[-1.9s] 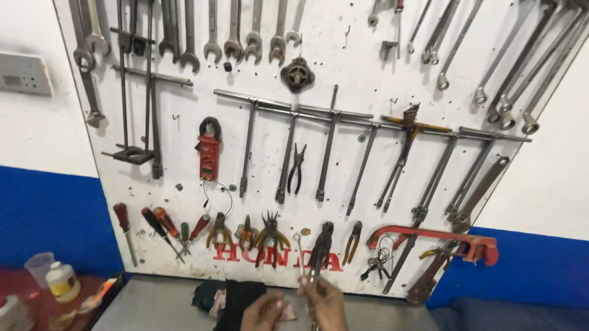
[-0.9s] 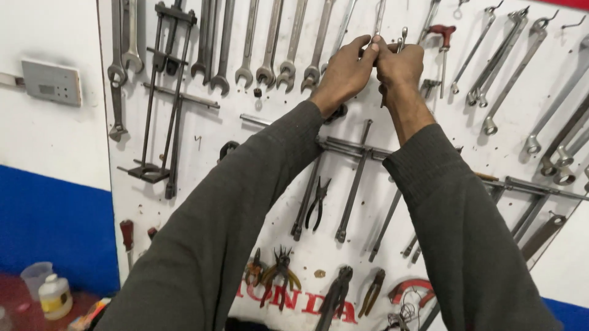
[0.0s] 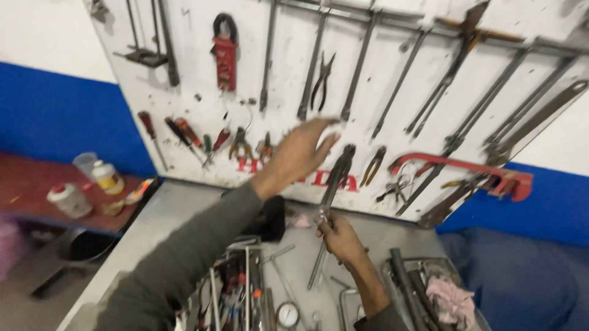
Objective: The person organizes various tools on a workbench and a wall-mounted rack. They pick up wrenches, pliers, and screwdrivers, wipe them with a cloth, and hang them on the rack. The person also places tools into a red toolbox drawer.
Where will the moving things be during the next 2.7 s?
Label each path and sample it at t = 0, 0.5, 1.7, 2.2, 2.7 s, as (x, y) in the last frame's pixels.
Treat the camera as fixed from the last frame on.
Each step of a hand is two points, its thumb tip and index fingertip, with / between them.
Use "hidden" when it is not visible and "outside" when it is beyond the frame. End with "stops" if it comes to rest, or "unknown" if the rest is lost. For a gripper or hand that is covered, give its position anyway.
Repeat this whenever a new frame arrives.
bunch of short silver wrenches: (326, 223) (248, 325) (235, 305) hidden hidden
short T-handle wrench: (279, 270) (279, 270) (279, 270) (283, 267) (283, 286)
left hand: (334, 133)/(336, 118) (251, 320)/(253, 317) (245, 319)/(238, 321) (249, 304)/(244, 294) (293, 317)/(285, 328)
right hand: (319, 218)/(315, 223) (249, 299)/(242, 300) (298, 290)/(300, 288) (292, 284)/(297, 287) (286, 317)/(286, 313)

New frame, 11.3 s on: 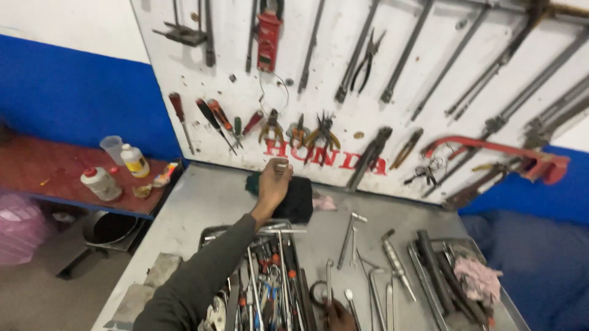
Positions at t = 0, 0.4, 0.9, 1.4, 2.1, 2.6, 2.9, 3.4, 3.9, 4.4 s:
silver socket wrench with crosswise head: (346, 240) (346, 240) (346, 240) (354, 231) (352, 234) (383, 280) (394, 288) (408, 297) (410, 298) (415, 298)
thin silver combination wrench: (353, 246) (353, 246) (353, 246) (353, 246) (358, 242) (394, 262) (384, 297) (395, 306) stops
offset silver ring spanner: (329, 287) (364, 324) (357, 304) (352, 242) (347, 239) (375, 282) (380, 296) (390, 308) stops
left hand: (290, 167)/(287, 164) (335, 292)/(335, 291) (366, 302)/(364, 310) (354, 254)/(347, 248) (356, 241)/(350, 247) (383, 292)/(382, 305) (397, 308)/(391, 322) (407, 315)/(401, 329) (405, 316)/outside (407, 318)/outside
right hand: (330, 299)/(323, 299) (366, 323)/(356, 323) (371, 322)/(365, 315) (405, 266)/(408, 257) (360, 252)/(363, 253) (399, 271)/(397, 262) (383, 305)/(386, 296) (397, 317)/(400, 309) stops

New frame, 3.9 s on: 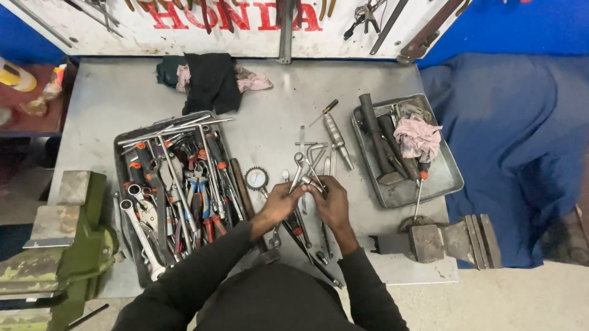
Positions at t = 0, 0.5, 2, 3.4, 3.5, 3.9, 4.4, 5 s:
silver socket wrench with crosswise head: (312, 168) (316, 167) (289, 167) stops
offset silver ring spanner: (295, 180) (298, 180) (281, 168) stops
crumpled pink rag: (418, 139) (418, 139) (413, 131) (343, 162) (346, 165) (342, 151) (318, 127) (314, 146)
long T-handle wrench: hidden hidden hidden (401, 117) (401, 121) (438, 93) (327, 168) (322, 161)
bunch of silver ring spanners: hidden hidden hidden hidden hidden (428, 92) (349, 180) (350, 186)
left hand: (306, 186)/(298, 204) (309, 187)/(299, 206) (334, 160)/(330, 160) (323, 126)/(352, 139) (334, 135)/(357, 145) (338, 127)/(353, 130) (324, 101)/(324, 97) (322, 126)/(316, 125)
right hand: (308, 184)/(313, 178) (311, 186)/(316, 182) (425, 134)/(422, 128) (403, 128)/(407, 127) (402, 128)/(408, 126) (429, 100)/(416, 110) (321, 172)/(329, 169) (321, 164)/(328, 170)

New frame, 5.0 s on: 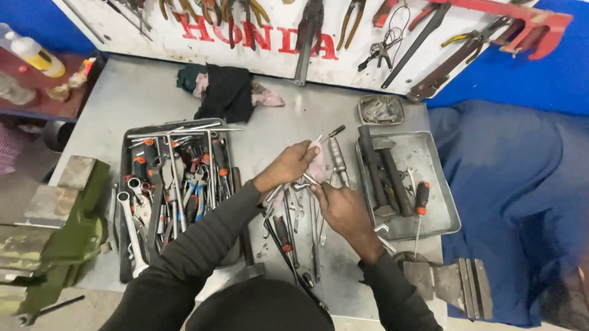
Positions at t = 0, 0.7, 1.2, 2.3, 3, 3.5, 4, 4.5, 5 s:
crumpled pink rag: (311, 167) (253, 201) (274, 194) (247, 234) (147, 281) (150, 200) (150, 200) (187, 220) (193, 249)
long T-handle wrench: (315, 182) (294, 197) (272, 182) (259, 167) (183, 176) stops
bunch of silver ring spanners: (341, 211) (325, 224) (294, 223) (262, 220) (192, 191) (161, 221) (151, 176) (172, 185) (224, 204)
left hand: (320, 148)/(315, 147) (260, 166)/(261, 171) (271, 172)/(271, 163) (249, 194)/(260, 198) (138, 229)/(164, 246) (156, 219)/(153, 198) (167, 187)/(183, 194) (206, 214)/(218, 216) (202, 248)/(199, 252)
right hand: (314, 185)/(321, 192) (309, 217)/(317, 219) (295, 222)/(295, 242) (236, 242)/(259, 225) (178, 172)/(176, 184) (148, 220)/(159, 205) (186, 216)/(192, 225) (191, 215)/(193, 195) (217, 195)/(219, 208)

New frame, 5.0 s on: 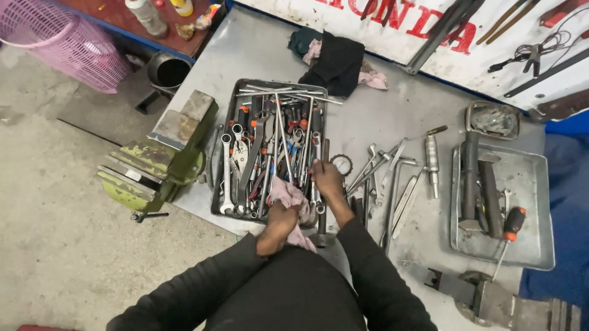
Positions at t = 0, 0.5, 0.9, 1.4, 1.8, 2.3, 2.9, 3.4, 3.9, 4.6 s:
silver socket wrench with crosswise head: (368, 173) (368, 173) (368, 173) (368, 173) (368, 173) (368, 173) (368, 173) (386, 181) hidden hidden
crumpled pink rag: (289, 202) (281, 179) (322, 186) (336, 180) (334, 180) (327, 177) (345, 150) (347, 135) stops
pair of flat steel tire levers: (407, 202) (407, 202) (411, 192) (408, 194) (406, 199) (362, 201) (392, 201) (392, 201) (421, 179) (428, 188)
L-shaped steel socket wrench: (392, 202) (392, 202) (392, 202) (392, 202) (392, 202) (392, 202) (392, 202) (400, 212) (428, 192) (434, 200)
left hand: (300, 204)/(291, 207) (302, 180)/(302, 185) (333, 192)/(328, 196) (357, 191)/(346, 188) (345, 194)/(338, 198) (341, 192)/(333, 191) (362, 173)/(339, 149) (369, 169)/(370, 161) (388, 166)/(387, 173) (413, 176)/(400, 169)
right hand: (315, 160)/(311, 172) (310, 175)/(306, 169) (404, 212)/(411, 208) (396, 217)/(413, 214) (402, 222)/(415, 225) (368, 224)/(377, 220) (398, 236)/(404, 231) (396, 228)/(400, 230) (418, 202)/(414, 199) (427, 207)/(423, 207)

